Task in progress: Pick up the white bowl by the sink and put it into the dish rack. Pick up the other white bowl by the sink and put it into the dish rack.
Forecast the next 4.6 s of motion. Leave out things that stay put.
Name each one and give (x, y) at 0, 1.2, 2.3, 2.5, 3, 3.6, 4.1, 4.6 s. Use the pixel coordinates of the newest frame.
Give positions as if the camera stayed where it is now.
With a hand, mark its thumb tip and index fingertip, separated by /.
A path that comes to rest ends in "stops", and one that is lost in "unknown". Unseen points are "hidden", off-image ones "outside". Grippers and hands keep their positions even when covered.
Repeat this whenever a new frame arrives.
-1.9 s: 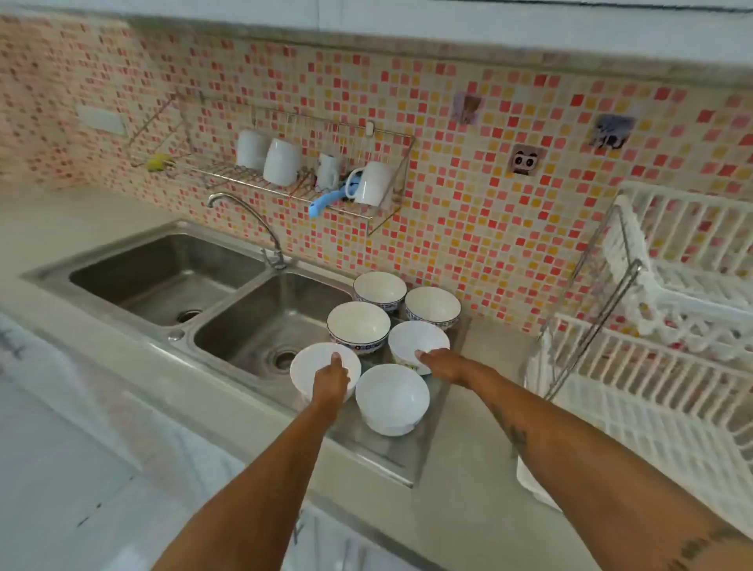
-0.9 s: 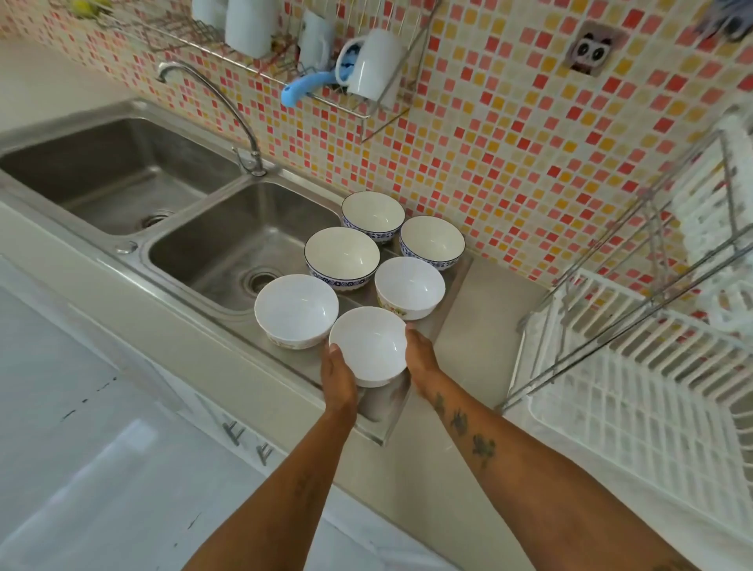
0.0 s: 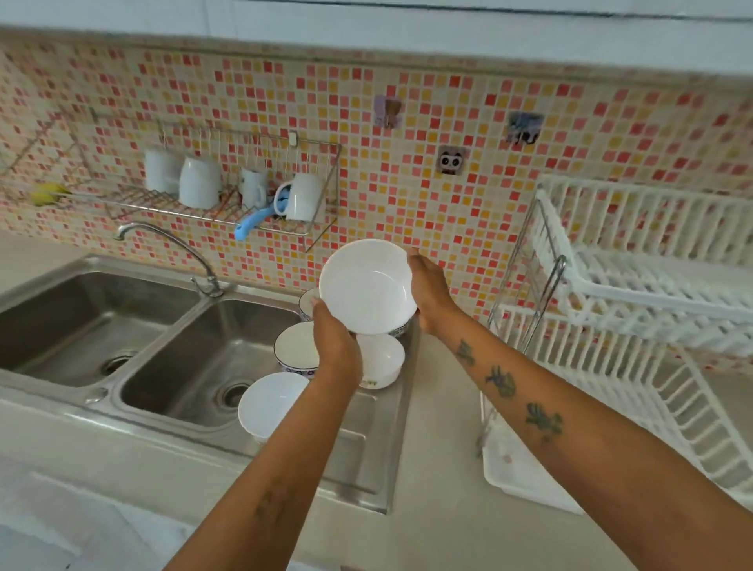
white bowl with cartoon print: (368, 286) outside outside outside outside stops
left hand: (324, 291)/(339, 285) outside outside outside outside (325, 183)/(344, 210) (204, 283)/(234, 307) (221, 378)/(242, 385)
right hand: (411, 251)/(398, 252) outside outside outside outside (422, 169)/(408, 184) (311, 305)/(311, 315) (307, 365)/(312, 367)

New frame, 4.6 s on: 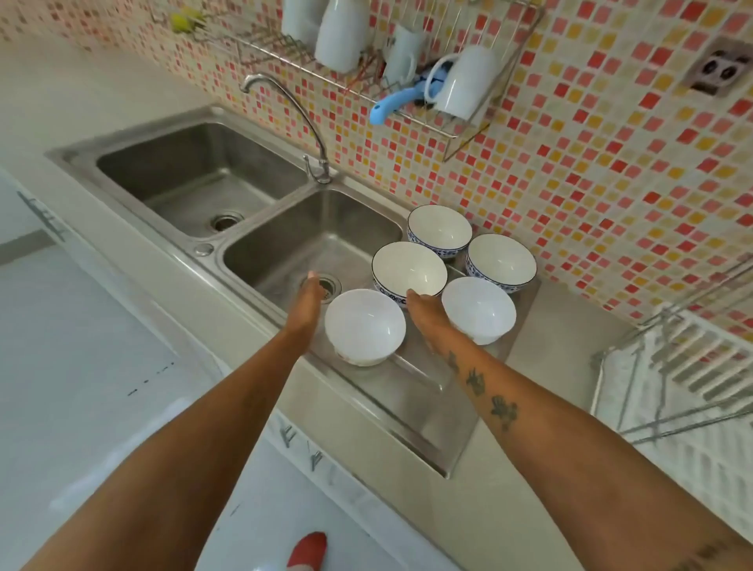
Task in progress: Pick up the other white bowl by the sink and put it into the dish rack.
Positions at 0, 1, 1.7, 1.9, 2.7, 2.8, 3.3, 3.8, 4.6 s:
white bowl with green print: (365, 326) (364, 323) (552, 245) outside hidden hidden hidden hidden outside
left hand: (313, 274)/(332, 287) (323, 285)/(350, 299) (458, 170)/(490, 201) (648, 130)/(700, 129) unknown
right hand: (407, 290)/(408, 292) (395, 296)/(389, 302) (597, 182)/(569, 194) outside unknown

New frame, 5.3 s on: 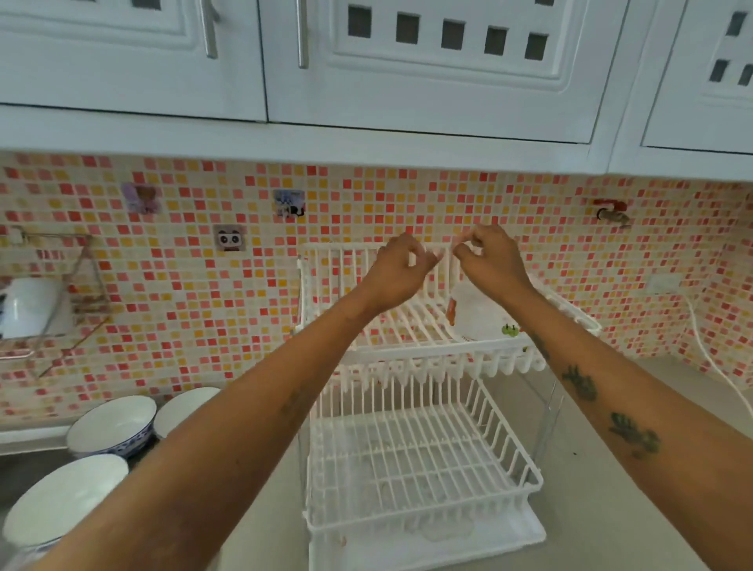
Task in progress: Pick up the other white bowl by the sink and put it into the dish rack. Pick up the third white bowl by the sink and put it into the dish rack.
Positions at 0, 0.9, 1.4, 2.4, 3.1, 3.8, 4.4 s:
white bowl with orange print: outside outside outside (49, 444) outside (444, 232) (513, 278)
left hand: (440, 247)/(425, 261) (29, 454)/(67, 465) (106, 514)/(114, 516) (129, 477)/(143, 472) (93, 263)/(138, 257) (425, 197)/(422, 213) (517, 294)/(488, 255)
right hand: (456, 244)/(453, 243) (134, 370)/(147, 385) (189, 425)/(199, 438) (187, 410)/(200, 413) (181, 233)/(174, 236) (514, 213)/(489, 224) (547, 244)/(522, 272)

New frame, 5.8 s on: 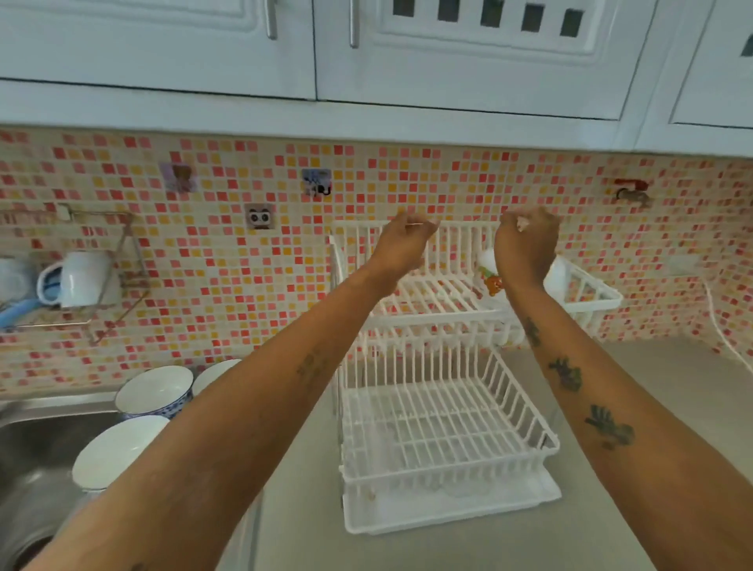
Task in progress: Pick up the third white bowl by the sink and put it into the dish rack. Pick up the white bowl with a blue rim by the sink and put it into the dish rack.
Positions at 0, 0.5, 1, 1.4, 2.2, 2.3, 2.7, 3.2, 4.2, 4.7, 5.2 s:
blue-rimmed bowl with geometric pattern: (118, 453) (118, 453) (118, 453) (118, 453) (128, 455) (128, 452) (130, 382) (215, 243) (410, 234) (406, 275) (406, 290)
left hand: (435, 223)/(430, 226) (97, 269)/(119, 277) outside/(24, 428) (37, 434)/(67, 450) (68, 450)/(98, 444) (68, 450)/(95, 442) (61, 376)/(84, 363) (157, 214)/(223, 226) (403, 226)/(377, 205) (418, 281)/(396, 233) (411, 314)/(399, 265)
right hand: (510, 212)/(505, 213) (174, 246)/(184, 269) (138, 364)/(138, 376) (164, 391)/(183, 403) (170, 417)/(162, 427) (169, 411)/(162, 419) (173, 337)/(173, 341) (262, 193)/(241, 175) (428, 201)/(414, 229) (420, 251)/(410, 260) (416, 277)/(412, 272)

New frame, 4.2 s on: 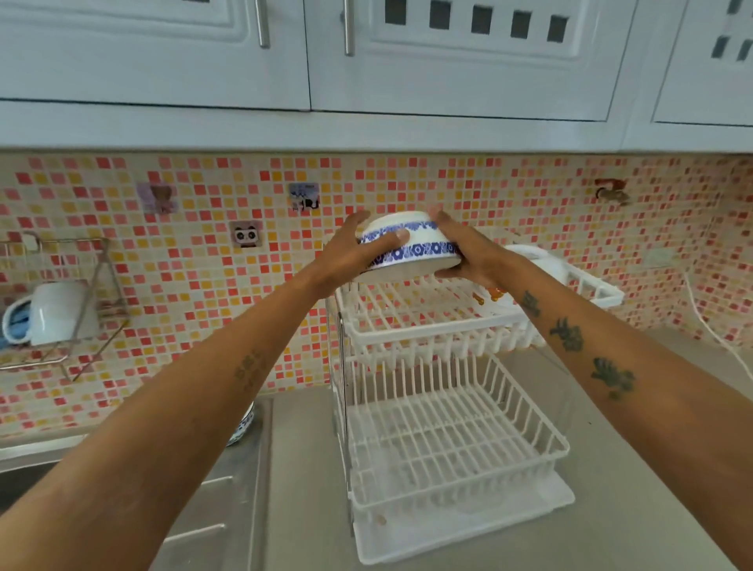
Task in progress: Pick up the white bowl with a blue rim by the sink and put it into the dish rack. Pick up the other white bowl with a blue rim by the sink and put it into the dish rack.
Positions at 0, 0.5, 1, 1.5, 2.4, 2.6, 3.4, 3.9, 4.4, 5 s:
blue-rimmed bowl with geometric pattern: (408, 244) (406, 285) (405, 300) (406, 302) (423, 306) stops
blue-rimmed bowl with floral pattern: (242, 424) (242, 424) (242, 424) (242, 424) (242, 424) (242, 424) (242, 424) (226, 418) (230, 420) (228, 410)
left hand: (405, 236)/(374, 215) (424, 291)/(394, 243) (419, 326)/(399, 275) (411, 327)/(395, 268) (320, 270)/(311, 270) (224, 270)/(234, 294) (156, 411)/(180, 429) (190, 412)/(201, 431) (199, 422)/(200, 431) (190, 400)/(206, 409)
right hand: (429, 209)/(414, 238) (421, 260)/(411, 270) (419, 287)/(413, 282) (417, 290)/(411, 280) (354, 223)/(348, 213) (233, 232)/(228, 242) (213, 388)/(224, 394) (235, 400)/(255, 395) (237, 418)/(247, 403) (242, 412)/(247, 391)

